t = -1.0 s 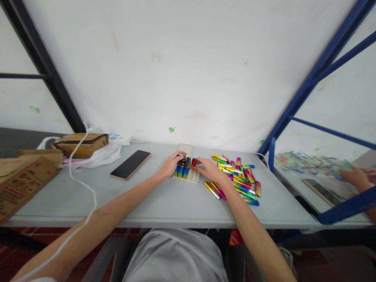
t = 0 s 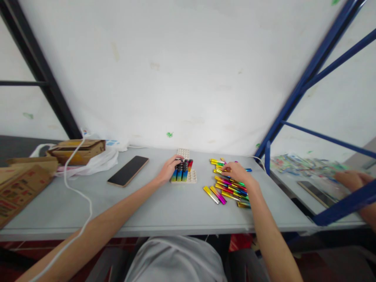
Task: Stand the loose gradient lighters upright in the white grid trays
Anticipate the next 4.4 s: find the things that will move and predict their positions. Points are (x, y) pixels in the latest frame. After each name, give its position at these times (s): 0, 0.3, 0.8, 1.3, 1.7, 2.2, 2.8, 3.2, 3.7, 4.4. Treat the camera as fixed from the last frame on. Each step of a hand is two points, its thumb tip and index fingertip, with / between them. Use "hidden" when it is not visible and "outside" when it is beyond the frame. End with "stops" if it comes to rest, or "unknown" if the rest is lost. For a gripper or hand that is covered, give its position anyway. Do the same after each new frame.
blue-gold gradient lighter: (226, 169) (219, 158) (199, 161) (203, 164) (202, 164) (191, 165) stops
right hand: (222, 173)/(221, 173) (218, 160)/(217, 159) (198, 154)/(197, 162) (200, 153)/(203, 168) (200, 154)/(199, 167) (189, 166)/(191, 167) (191, 166)/(190, 165) (190, 167)/(189, 167) (211, 159)/(209, 157) (211, 155)/(210, 155)

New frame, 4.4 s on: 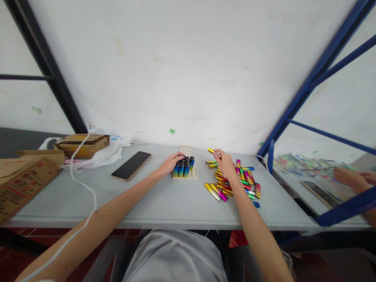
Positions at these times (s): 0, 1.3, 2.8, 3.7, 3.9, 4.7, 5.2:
silver-gold gradient lighter: (214, 154) (201, 161) (192, 167) stops
green-gold gradient lighter: hidden (216, 162) (216, 162) (215, 162) (215, 162) (205, 154) (206, 158)
right hand: (213, 153)/(212, 152) (202, 152)/(199, 164) (191, 165)/(194, 169) (214, 163)/(212, 159) (213, 163)/(212, 162) (205, 150)/(202, 152) (204, 152)/(205, 163)

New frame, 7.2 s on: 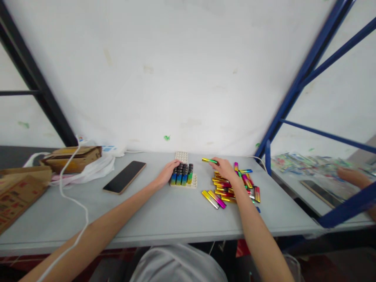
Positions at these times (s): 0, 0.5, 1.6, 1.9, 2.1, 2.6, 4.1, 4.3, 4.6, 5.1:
green-gold gradient lighter: (209, 161) (208, 161) (202, 166) (201, 167) (201, 167) (200, 166) (187, 178) stops
magenta-gold gradient lighter: (224, 164) (224, 164) (224, 164) (224, 164) (224, 164) (224, 164) (224, 163) (222, 163) (219, 161) (207, 160)
left hand: (180, 164)/(182, 166) (187, 170)/(191, 163) (190, 180)/(189, 163) (190, 181)/(189, 163) (188, 174)/(188, 161) (182, 169)/(182, 157) (186, 179)/(185, 162) (185, 179)/(185, 163) (183, 180)/(184, 164) (183, 183)/(184, 163)
right hand: (210, 164)/(209, 164) (211, 152)/(207, 155) (200, 156)/(200, 170) (199, 159)/(199, 172) (200, 162)/(201, 171) (197, 161)/(194, 164) (224, 164)/(225, 164) (224, 166)/(224, 164) (219, 159)/(219, 154) (207, 153)/(205, 152)

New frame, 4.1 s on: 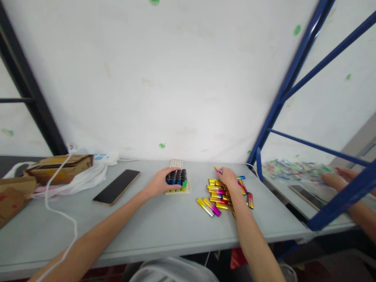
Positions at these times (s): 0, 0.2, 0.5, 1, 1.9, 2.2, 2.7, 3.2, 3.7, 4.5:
magenta-gold gradient lighter: (219, 170) (217, 170) (214, 167) (202, 167) (200, 170) (190, 173) (190, 175) (189, 176) stops
magenta-gold gradient lighter: (230, 174) (230, 174) (230, 174) (230, 174) (230, 174) (230, 174) (230, 174) (230, 174) (230, 172) (217, 162)
right hand: (219, 171)/(220, 171) (219, 172)/(218, 171) (214, 166)/(214, 161) (202, 160)/(200, 159) (199, 160)/(195, 172) (189, 170)/(187, 172) (190, 172)/(190, 170) (186, 179)/(184, 173) (228, 175)/(226, 175) (215, 162)/(214, 161)

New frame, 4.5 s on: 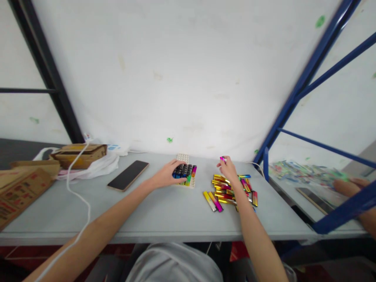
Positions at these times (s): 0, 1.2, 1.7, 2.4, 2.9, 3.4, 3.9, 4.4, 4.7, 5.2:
magenta-gold gradient lighter: (223, 159) (204, 167) (197, 170) (195, 173) stops
silver-gold gradient lighter: hidden hidden hidden hidden (226, 169) (227, 168) (210, 162) (202, 167) (206, 164) (207, 164)
right hand: (220, 159)/(219, 158) (206, 157)/(199, 165) (195, 166)/(197, 167) (195, 168)/(196, 165) (221, 171)/(222, 171) (223, 172)/(226, 170) (211, 162)/(210, 159) (202, 166)/(199, 161) (206, 163)/(204, 157) (204, 164)/(203, 160)

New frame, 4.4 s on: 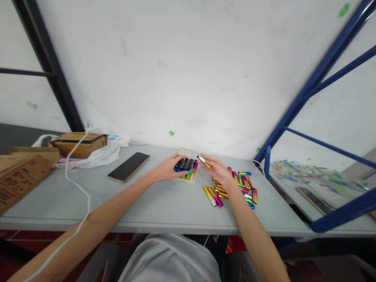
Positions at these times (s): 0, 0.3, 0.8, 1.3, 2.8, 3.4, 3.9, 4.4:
silver-gold gradient lighter: (204, 161) (208, 159) (209, 159) (208, 160) (196, 166) (195, 169) stops
right hand: (204, 161)/(201, 156) (208, 158)/(206, 152) (206, 159)/(205, 155) (204, 157)/(208, 167) (195, 166)/(194, 162) (197, 164)/(196, 163) (211, 185)/(211, 184) (221, 199)/(217, 196)

